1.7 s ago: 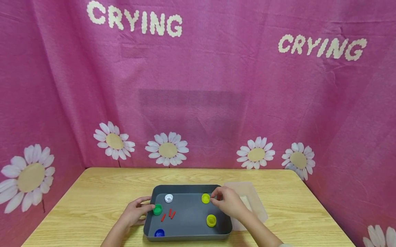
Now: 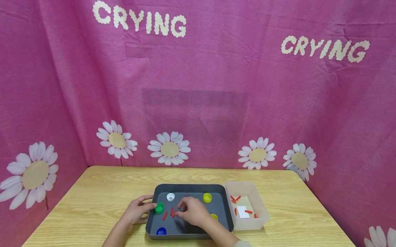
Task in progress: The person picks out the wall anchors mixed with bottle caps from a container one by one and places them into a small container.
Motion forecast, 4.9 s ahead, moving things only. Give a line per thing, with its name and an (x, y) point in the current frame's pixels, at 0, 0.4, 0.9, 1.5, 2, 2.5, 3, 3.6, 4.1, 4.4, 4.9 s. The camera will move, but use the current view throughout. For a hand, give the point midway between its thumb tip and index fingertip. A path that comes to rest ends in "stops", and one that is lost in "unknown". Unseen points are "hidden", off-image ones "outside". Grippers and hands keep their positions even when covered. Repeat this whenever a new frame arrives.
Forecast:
red wall anchor: (174, 214) (175, 213) (175, 214) (176, 212) (179, 210) (186, 207) (194, 204) (203, 200) (213, 197) (219, 195) (229, 194)
right hand: (181, 208) (176, 211) (175, 212) (177, 211) (180, 210) (187, 206) (195, 202) (204, 198) (213, 195) (218, 193) (229, 192)

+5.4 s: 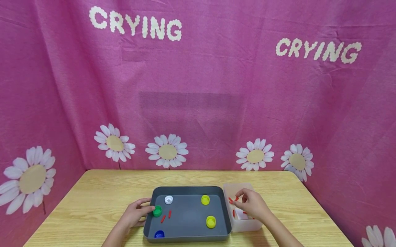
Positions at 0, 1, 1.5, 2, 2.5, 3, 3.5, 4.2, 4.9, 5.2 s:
red wall anchor: (236, 199) (238, 204) (236, 212) stops
right hand: (235, 197) (237, 202) (239, 198) (231, 194) (214, 193) (202, 196) (192, 200) (181, 206) (174, 210) (173, 210)

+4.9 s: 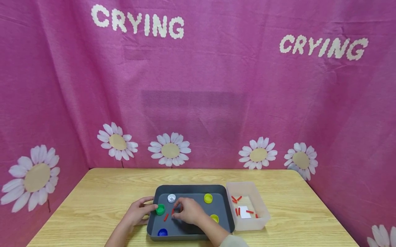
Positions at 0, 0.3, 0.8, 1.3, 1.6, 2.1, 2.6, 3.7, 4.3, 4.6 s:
red wall anchor: (173, 212) (173, 211) (175, 211) (181, 207) (185, 206) (190, 204) (200, 202) (221, 195) (231, 192) (236, 193)
right hand: (177, 209) (176, 208) (177, 209) (183, 207) (187, 206) (193, 203) (202, 201) (222, 193) (230, 190) (236, 192)

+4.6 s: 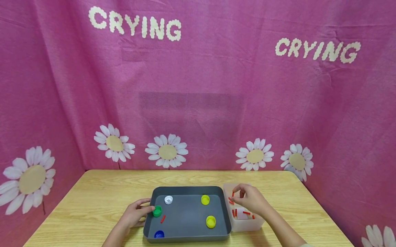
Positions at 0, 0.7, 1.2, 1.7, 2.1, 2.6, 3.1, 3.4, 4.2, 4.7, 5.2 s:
red wall anchor: (233, 194) (240, 196) (241, 196) (241, 196) (241, 196) (239, 204) stops
right hand: (233, 193) (240, 194) (242, 194) (241, 195) (241, 195) (241, 194) (236, 192) (229, 191) (214, 191) (205, 193) (196, 199)

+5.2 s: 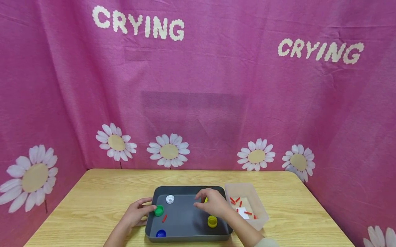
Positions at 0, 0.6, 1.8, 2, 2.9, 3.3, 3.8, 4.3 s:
red wall anchor: (165, 218) (165, 218) (165, 217) (165, 217) (170, 214) (176, 211) (184, 209) (190, 208)
right hand: (198, 199) (185, 205) (168, 215) (168, 215) (172, 213) (178, 210) (186, 208) (191, 208)

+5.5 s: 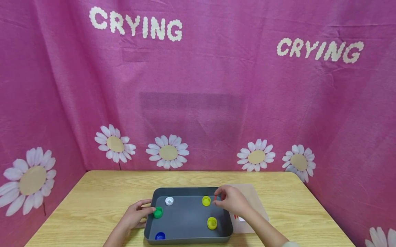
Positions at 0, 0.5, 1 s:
red wall anchor: (215, 198) (225, 195) (235, 196)
right hand: (216, 196) (225, 192) (235, 194)

